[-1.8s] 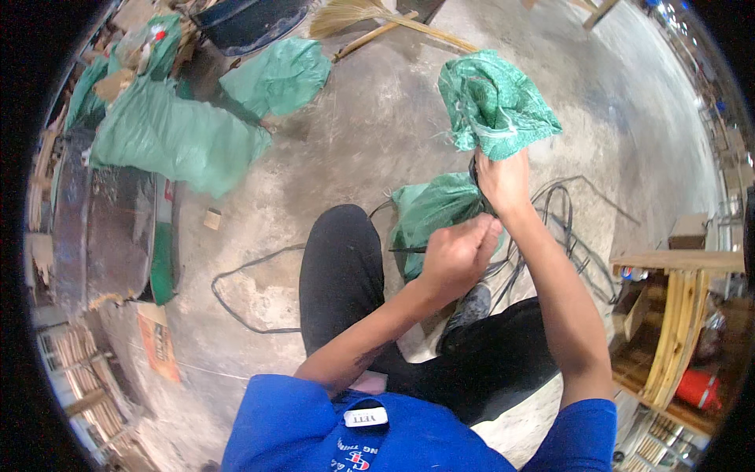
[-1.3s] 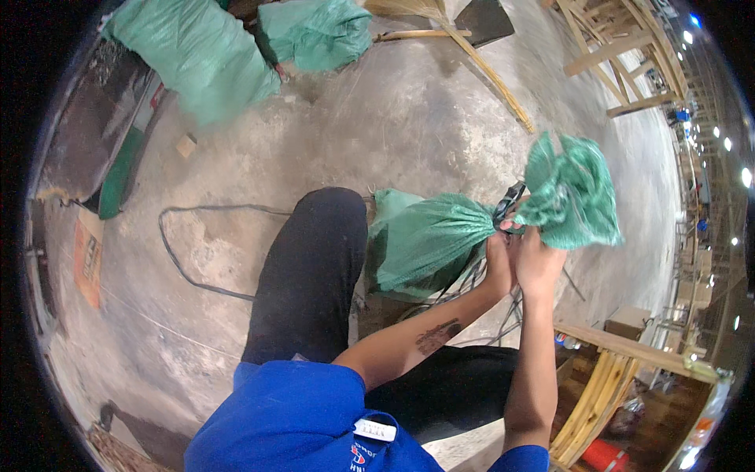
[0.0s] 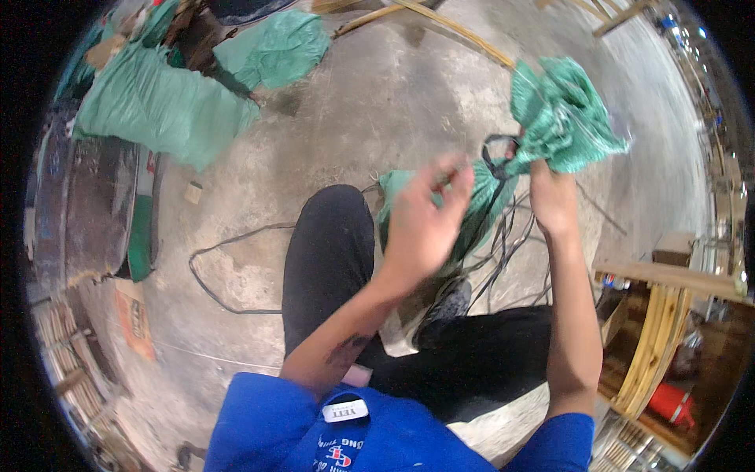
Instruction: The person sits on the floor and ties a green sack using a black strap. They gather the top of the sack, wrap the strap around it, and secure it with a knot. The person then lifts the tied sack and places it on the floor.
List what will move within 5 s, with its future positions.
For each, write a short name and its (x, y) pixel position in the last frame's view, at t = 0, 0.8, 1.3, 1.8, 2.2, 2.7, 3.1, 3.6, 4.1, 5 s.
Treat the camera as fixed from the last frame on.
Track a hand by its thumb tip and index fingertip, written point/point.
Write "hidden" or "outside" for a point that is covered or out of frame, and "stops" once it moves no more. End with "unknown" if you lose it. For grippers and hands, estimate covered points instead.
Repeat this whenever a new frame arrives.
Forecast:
green woven sack: (486, 189) (474, 209) (468, 206) (463, 221) (461, 223) (467, 191) (477, 201) (464, 210) (454, 218) (468, 195)
short black strap: (498, 156) (480, 172) (465, 174) (476, 192) (492, 191) (484, 155) (517, 168) (459, 175) (497, 155) (478, 157)
left hand: (467, 182)/(459, 170) (466, 125)/(473, 140) (456, 129)/(459, 123) (474, 191)/(476, 186) (489, 194)/(488, 177) (479, 156)/(466, 152) (485, 174)/(484, 167) (471, 198)/(476, 184) (457, 185)/(455, 173) (383, 80)/(389, 68)
right hand: (531, 149)/(520, 144) (525, 153)/(517, 142) (527, 138)/(519, 130) (513, 142)/(509, 133) (513, 133)/(503, 127) (517, 188)/(530, 158) (518, 175)/(521, 163) (504, 173)/(504, 156) (496, 147)/(496, 129) (534, 132)/(517, 133)

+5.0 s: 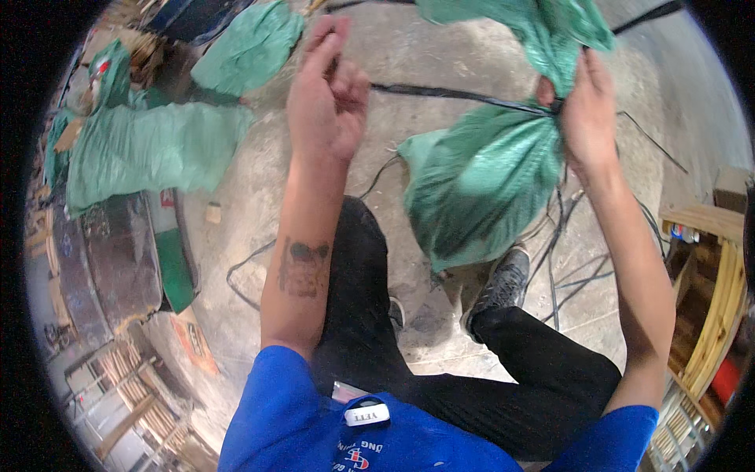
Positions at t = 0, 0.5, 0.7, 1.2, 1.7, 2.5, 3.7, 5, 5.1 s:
green woven sack: (495, 159) (505, 154) (497, 166) (506, 178) (508, 199) (505, 194) (499, 187) (499, 193) (500, 194)
short black strap: (495, 100) (476, 98) (478, 122) (517, 152) (550, 161) (538, 151) (529, 144) stops
left hand: (319, 36)/(326, 19) (243, 78)/(248, 69) (272, 75)/(280, 66) (432, 122)/(412, 133) (517, 122)/(522, 123) (524, 109)/(534, 108) (522, 106)/(531, 95) (484, 132)/(465, 128) (496, 124)/(489, 135)
right hand: (570, 48)/(545, 55) (519, 46)/(519, 70) (515, 71)/(510, 81) (558, 77)/(547, 93) (542, 100)/(530, 113) (538, 81)/(529, 90) (547, 72)/(516, 69) (526, 93)/(522, 94) (528, 94)/(520, 91)

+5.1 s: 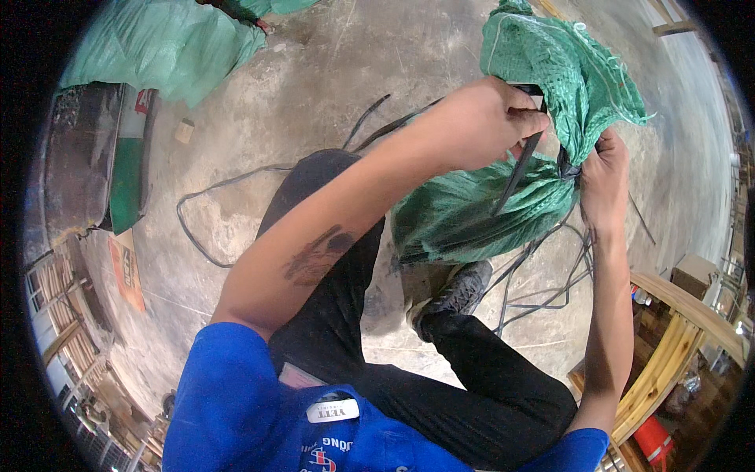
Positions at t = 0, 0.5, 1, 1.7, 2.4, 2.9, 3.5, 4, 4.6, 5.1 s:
green woven sack: (513, 198) (518, 199) (521, 200) (519, 185) (517, 181) (514, 179) (476, 167) (475, 163) (553, 158) (551, 157)
short black strap: (564, 168) (564, 174) (567, 175) (554, 170) (559, 164) (568, 134) (582, 137) (587, 143) (593, 142) (586, 107)
left hand: (546, 135)/(528, 142) (568, 144)/(572, 143) (577, 153)/(578, 146) (555, 147)/(565, 141) (559, 126)/(566, 112) (539, 98)/(526, 85) (577, 124)/(563, 130) (576, 134)/(559, 132) (559, 223)/(543, 225) (560, 160)/(537, 165)
right hand: (575, 123)/(566, 117) (575, 135)/(568, 125) (587, 145)/(579, 144) (581, 134)/(585, 119) (571, 131)/(567, 110) (593, 126)/(588, 115) (600, 112)/(593, 100) (617, 103)/(615, 98) (613, 55)/(604, 43) (633, 65)/(621, 60)

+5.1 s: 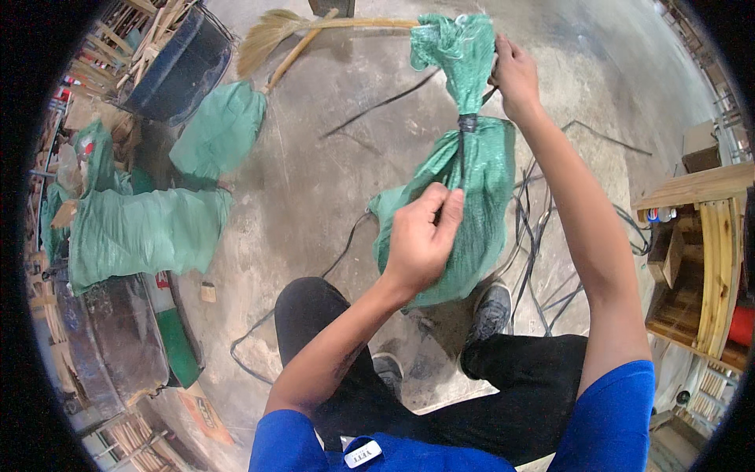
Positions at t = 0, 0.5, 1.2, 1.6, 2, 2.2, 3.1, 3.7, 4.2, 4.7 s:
green woven sack: (466, 189) (444, 182) (453, 195) (443, 218) (442, 197) (459, 199) (274, 139) (93, 338) (209, 467) (256, 452)
short black strap: (467, 123) (423, 105) (432, 132) (435, 207) (436, 140) (459, 165) (287, 28) hidden (147, 447) (227, 453)
left hand: (459, 197)/(447, 211) (408, 151)/(416, 162) (420, 169)/(426, 169) (389, 164)/(391, 180) (370, 152)/(372, 158) (406, 168)/(392, 160) (204, 113)/(200, 100) unknown
right hand: (489, 38)/(481, 42) (529, 127)/(533, 116) (516, 180)/(515, 171) (529, 144)/(521, 142) (536, 118)/(537, 119) (538, 101)/(536, 98) (539, 84)/(542, 76) (485, 135)/(487, 123) (467, 126)/(472, 115) (486, 147)/(492, 139)

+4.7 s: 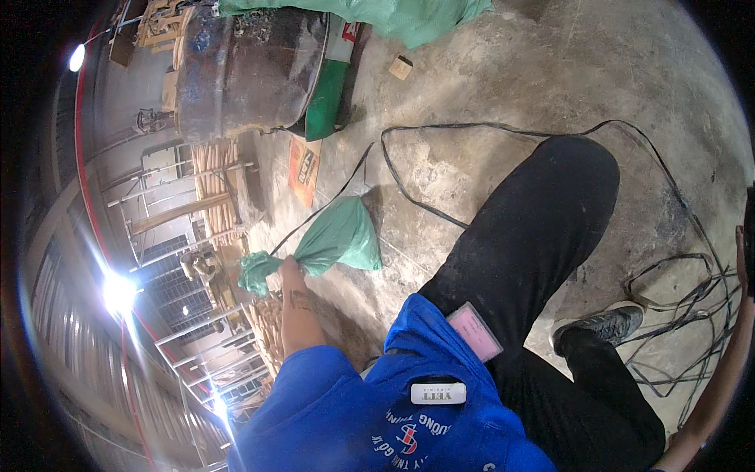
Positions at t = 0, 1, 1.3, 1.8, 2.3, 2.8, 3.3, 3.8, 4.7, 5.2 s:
green woven sack: (330, 240) (359, 221) stops
short black strap: (301, 224) (304, 145) stops
left hand: (293, 246)/(292, 255) (651, 270)/(651, 265) (639, 280)/(642, 270) (635, 265)/(643, 249) (626, 249)/(633, 236) (631, 291)/(640, 275) (640, 281)/(646, 261) (653, 278)/(657, 253) (563, 2)/outside outside
right hand: (737, 226)/(741, 224) (692, 251)/(695, 237) (682, 268)/(686, 253) (675, 261)/(679, 251) (685, 215)/(685, 202) (681, 242)/(685, 230) (675, 279)/(681, 265) (676, 280)/(682, 259) (643, 193)/(654, 168) (643, 196)/(652, 165)

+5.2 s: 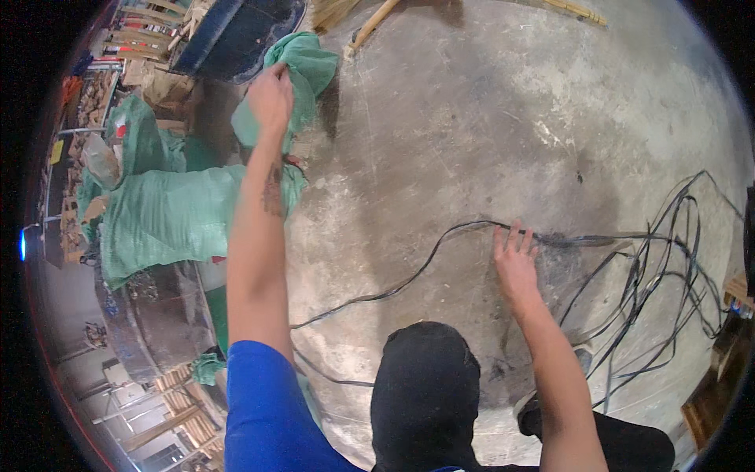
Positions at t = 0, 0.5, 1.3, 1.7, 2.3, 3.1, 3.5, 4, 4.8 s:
green woven sack with scraps: (295, 83) (294, 102) (493, 204) (496, 220) (527, 266) (550, 338) (559, 296) (601, 248) (596, 250)
left hand: (288, 69)/(285, 66) (383, 126)/(375, 126) (533, 307)/(523, 263) (571, 255)/(555, 252) (465, 216)/(454, 207) (483, 412)/(467, 388) (428, 232)/(455, 177) (452, 205)/(422, 125) (674, 186)/(659, 160)
right hand: (511, 259)/(502, 225) (505, 252)/(502, 223) (560, 307)/(568, 250) (562, 281)/(613, 201) (661, 264)/(691, 197) (697, 331)/(709, 296) (723, 291)/(724, 254) (735, 227)/(728, 206) unknown

